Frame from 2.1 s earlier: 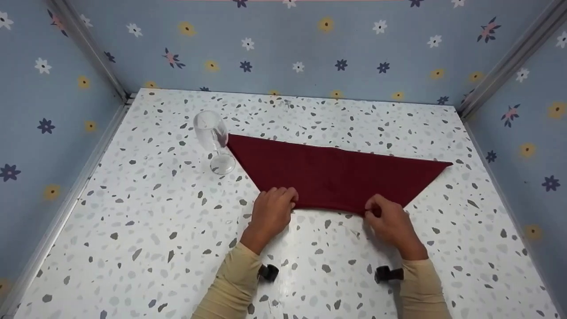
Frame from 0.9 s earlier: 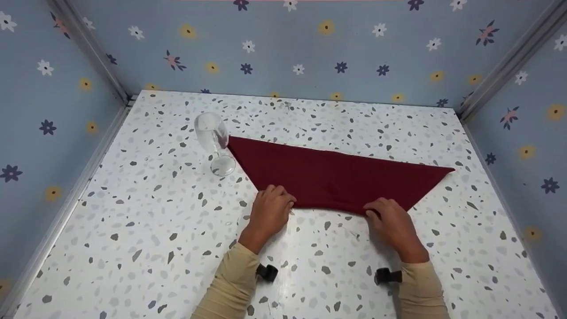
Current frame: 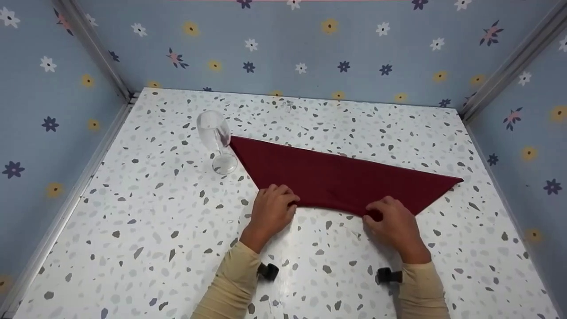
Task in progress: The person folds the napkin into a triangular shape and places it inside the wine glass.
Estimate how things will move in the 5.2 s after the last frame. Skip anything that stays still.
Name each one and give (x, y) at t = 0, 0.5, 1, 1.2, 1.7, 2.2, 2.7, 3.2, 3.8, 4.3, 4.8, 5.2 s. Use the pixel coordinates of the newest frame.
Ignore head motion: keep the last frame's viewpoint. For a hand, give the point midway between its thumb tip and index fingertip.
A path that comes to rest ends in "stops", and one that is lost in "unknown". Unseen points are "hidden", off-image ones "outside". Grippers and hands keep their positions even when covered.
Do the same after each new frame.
right hand: (359, 210) (360, 206) (363, 206) (366, 205) (367, 209) (363, 208) (365, 204) (374, 204) (367, 207) (368, 205) (375, 203) (369, 204)

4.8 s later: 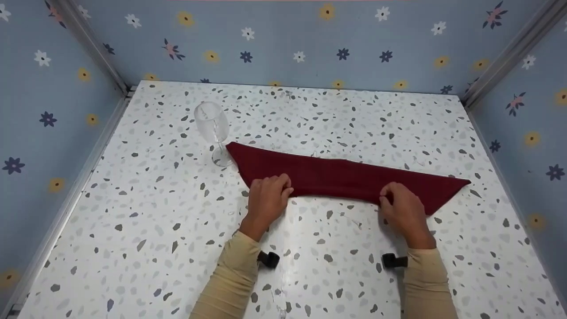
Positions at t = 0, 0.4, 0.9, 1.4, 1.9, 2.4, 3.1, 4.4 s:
left hand: (284, 184) (284, 183) (282, 182) (280, 180) (283, 179) (312, 185) (314, 179) (305, 180)
right hand: (375, 192) (370, 193) (373, 190) (376, 188) (368, 192) (363, 193) (349, 186) (355, 187)

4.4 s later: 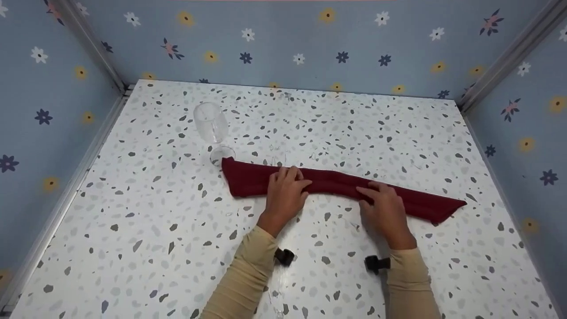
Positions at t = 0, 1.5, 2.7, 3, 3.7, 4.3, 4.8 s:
dark red cloth napkin: (335, 183) (332, 191) (328, 195) (329, 200) (335, 195) (335, 172) (344, 171)
left hand: (303, 182) (300, 178) (321, 190) (324, 194) (322, 198) (311, 184) (319, 189)
right hand: (353, 189) (338, 196) (329, 200) (327, 203) (325, 199) (333, 188) (332, 182)

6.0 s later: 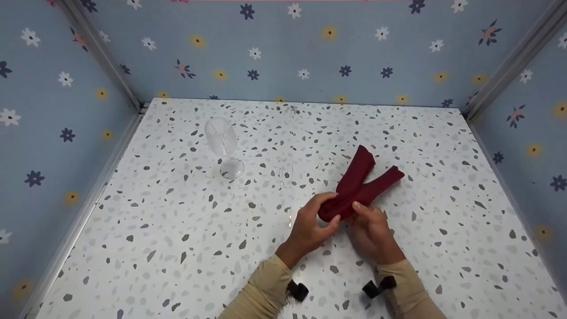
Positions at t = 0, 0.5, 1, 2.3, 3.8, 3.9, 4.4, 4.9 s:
dark red cloth napkin: (357, 187) (361, 194) (369, 196) (380, 196) (385, 196) (387, 194) (396, 189) (397, 186)
left hand: (331, 201) (332, 202) (329, 201) (324, 202) (305, 193) (305, 193) (298, 190) (289, 186)
right hand: (344, 193) (345, 195) (344, 193) (348, 189) (355, 190) (357, 190) (364, 191) (367, 199)

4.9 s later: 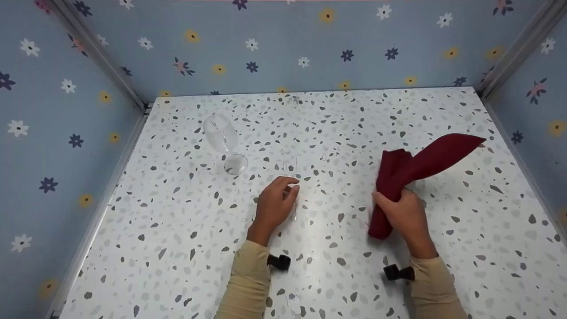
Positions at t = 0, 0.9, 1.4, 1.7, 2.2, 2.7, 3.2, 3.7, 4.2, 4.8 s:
left hand: (292, 180) (269, 173) (254, 168) (247, 166) (238, 162) (241, 163) (238, 160) (224, 152) (214, 145) (214, 145)
right hand: (372, 189) (384, 196) (385, 190) (388, 183) (388, 173) (383, 171) stops

